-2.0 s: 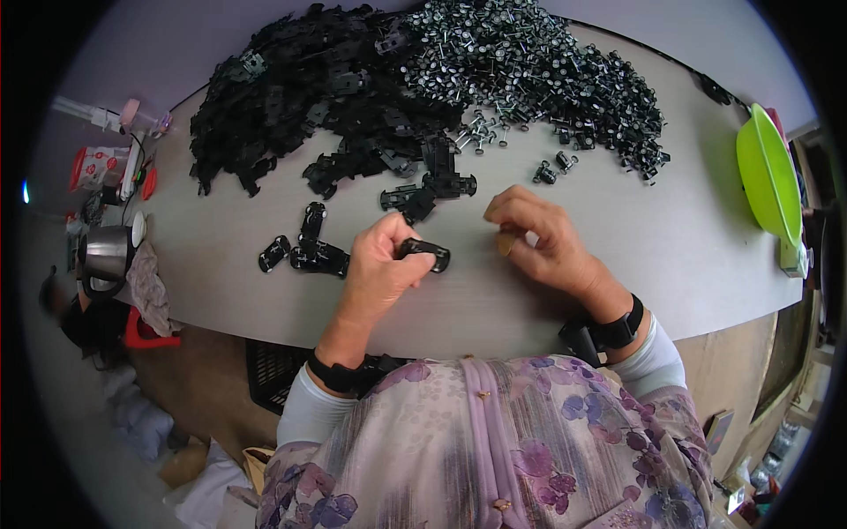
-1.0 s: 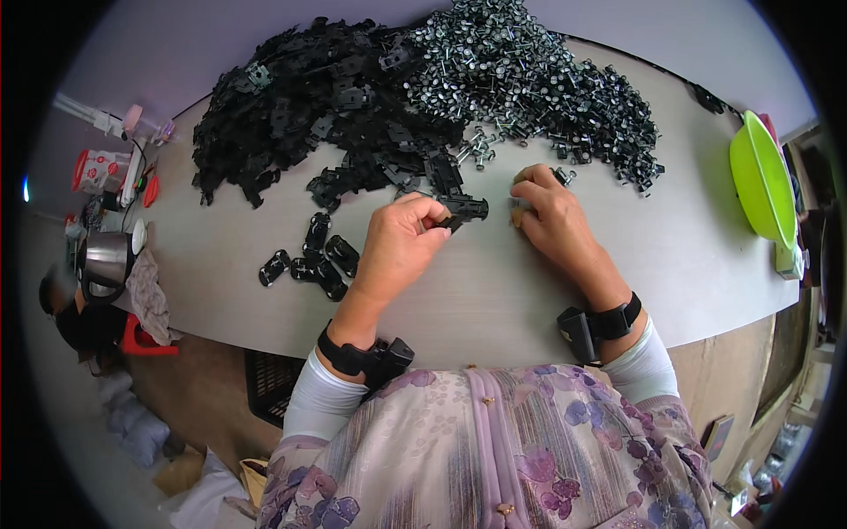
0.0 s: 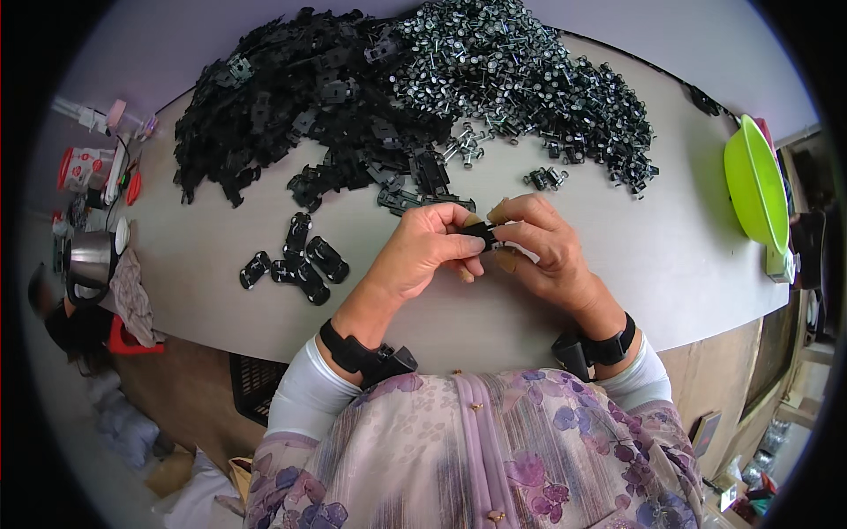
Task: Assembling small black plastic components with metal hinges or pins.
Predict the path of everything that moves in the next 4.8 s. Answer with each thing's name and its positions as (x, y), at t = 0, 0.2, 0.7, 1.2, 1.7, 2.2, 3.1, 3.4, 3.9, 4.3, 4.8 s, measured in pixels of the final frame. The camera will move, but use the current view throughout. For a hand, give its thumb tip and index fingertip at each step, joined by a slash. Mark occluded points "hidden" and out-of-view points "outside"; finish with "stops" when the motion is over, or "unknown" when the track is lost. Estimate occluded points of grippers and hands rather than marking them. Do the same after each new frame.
black toy car chassis: (474, 237) (477, 239) (490, 258) (488, 245) (488, 233) (486, 243) (301, 282) (305, 276) (312, 267) stops
black toy car chassis: hidden (449, 206) (449, 206) (449, 206) (449, 206) (449, 206) (449, 206) (449, 206) (464, 212) (481, 225) (482, 245)
metal axle with wheels: (494, 235) (494, 237) (503, 259) (501, 244) hidden hidden hidden hidden hidden hidden hidden
metal axle with wheels: hidden hidden hidden hidden hidden hidden hidden (473, 168) (516, 209) (513, 216) (499, 243)
small wheeled gearbox: hidden hidden hidden (564, 202) (505, 232) hidden hidden hidden hidden hidden hidden
left hand: (479, 239)/(480, 231) (473, 233)/(480, 232) (486, 252)/(492, 252) (481, 227)/(492, 240) (474, 227)/(487, 229) (475, 230)/(476, 243) (309, 284)/(297, 287) (365, 243)/(347, 230) (454, 220)/(457, 196) (484, 237)/(480, 227) (479, 234)/(481, 235)
right hand: (501, 253)/(501, 235) (499, 256)/(503, 243) (535, 216)/(539, 204) (562, 211)/(555, 197) (523, 239)/(517, 234) (506, 255)/(505, 254) (490, 167)/(486, 158) (489, 167)/(485, 164) (521, 219)/(519, 200) (515, 233)/(516, 212) (505, 261)/(508, 256)

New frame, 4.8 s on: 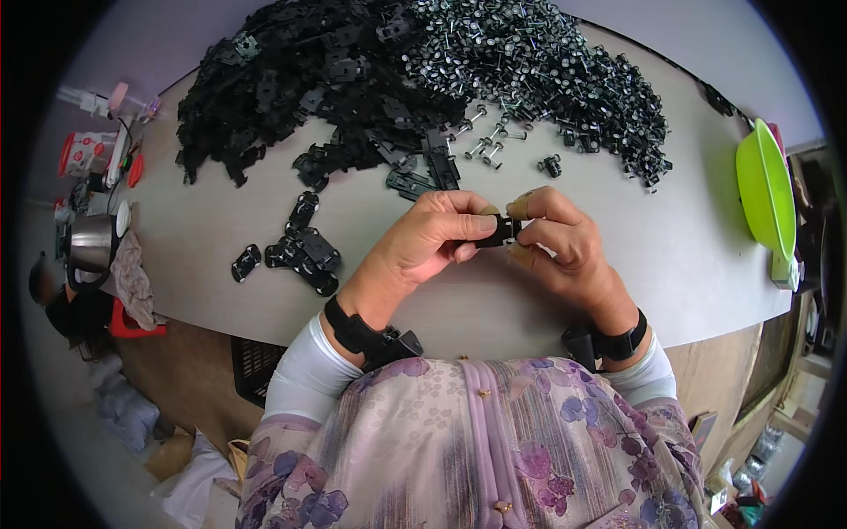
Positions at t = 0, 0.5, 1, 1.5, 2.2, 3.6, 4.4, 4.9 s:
black toy car chassis: (495, 231) (496, 232) (492, 227) (499, 225) (409, 252) (356, 218) stops
black toy car chassis: (409, 184) (409, 184) (409, 184) (409, 184) (409, 184) (473, 226) (477, 235) (482, 233)
metal axle with wheels: hidden hidden hidden hidden hidden (518, 210) (499, 229) (497, 232)
small wheeled gearbox: (549, 165) (553, 167) (505, 223) hidden hidden hidden hidden hidden
left hand: (492, 220)/(494, 221) (499, 223)/(502, 224) (479, 185)/(511, 208) (493, 200)/(503, 222) (416, 256)/(388, 252) (473, 208)/(470, 195) (489, 219)/(490, 221) (489, 218)/(487, 227)
right hand: (517, 249)/(521, 244) (555, 184)/(559, 172) (524, 233)/(519, 220) (516, 241)/(512, 230) (500, 208)/(487, 188) (526, 222)/(523, 204) (511, 243)/(504, 224) (502, 249)/(505, 230)

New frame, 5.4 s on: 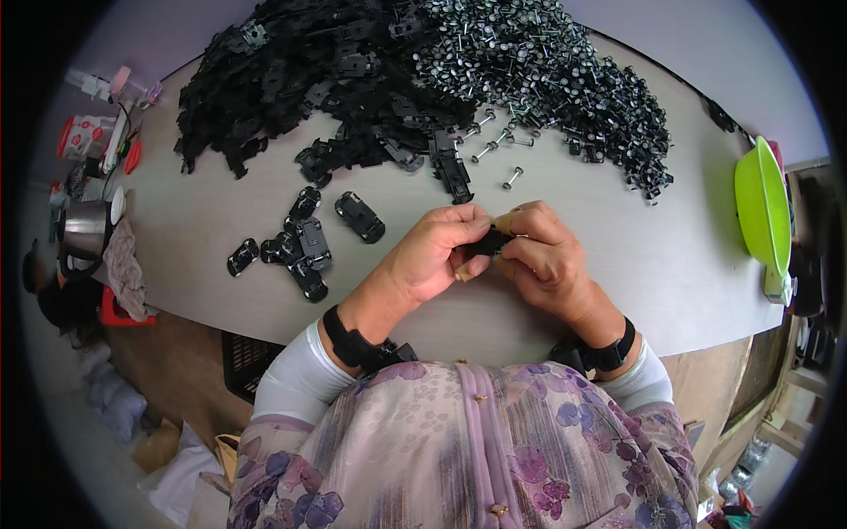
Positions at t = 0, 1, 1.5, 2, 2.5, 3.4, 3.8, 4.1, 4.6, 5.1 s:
black toy car chassis: (359, 217) (359, 217) (359, 217) (359, 217) (359, 217) (359, 217) (359, 217) (359, 217) (316, 261) hidden
black toy car chassis: (487, 242) (495, 225) (496, 228) (496, 236) (486, 241) hidden hidden hidden hidden hidden
black toy car chassis: (242, 257) (242, 257) (242, 257) (242, 257) (242, 257) (242, 257) (242, 257) (242, 257) (242, 257) (215, 308)
black toy car chassis: (304, 205) (304, 205) (304, 205) (304, 205) (304, 205) (280, 212) (271, 215) hidden hidden hidden
metal axle with wheels: (512, 177) (512, 177) (512, 177) (512, 177) (512, 177) (504, 197) stops
left hand: (481, 217)/(489, 228) (483, 209)/(496, 213) (479, 220)/(495, 215) (484, 214)/(491, 230) (491, 241)/(478, 245) (355, 214)/(326, 203) (303, 242)/(273, 211) (307, 233)/(290, 177) (322, 271)/(319, 232) (292, 293)/(274, 289)
right hand: (501, 259)/(510, 256) (538, 212)/(539, 204) (539, 231)/(534, 223) (515, 248)/(510, 239) (500, 255)/(500, 247) (511, 205)/(514, 197) stops

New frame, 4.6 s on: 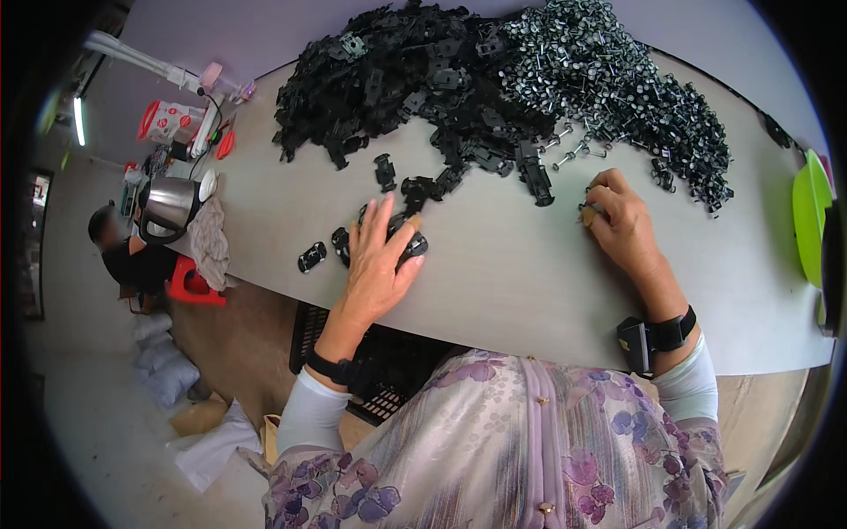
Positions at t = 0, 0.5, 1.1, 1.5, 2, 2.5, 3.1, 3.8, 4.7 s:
black toy car chassis: (311, 257) (303, 278) (306, 277) hidden hidden hidden hidden hidden hidden
metal axle with wheels: (584, 205) (586, 205) (584, 205) (585, 207) (582, 207) (586, 210) (587, 212) (604, 214) (607, 216)
left hand: (411, 258)/(413, 222) (379, 276)/(362, 271) (417, 232)/(412, 195) (354, 281)/(334, 251) (412, 210)/(405, 204) (492, 190)/(486, 165) (508, 194)/(503, 162) (577, 205)/(577, 190) (591, 219)/(594, 214)
right hand: (593, 212)/(593, 203) (593, 212)/(596, 204) (594, 213)/(594, 203) (594, 215)/(594, 203) (588, 214)/(589, 206) (589, 216)/(591, 209) (592, 217)/(589, 207) (607, 223)/(608, 207) (608, 237)/(614, 224)

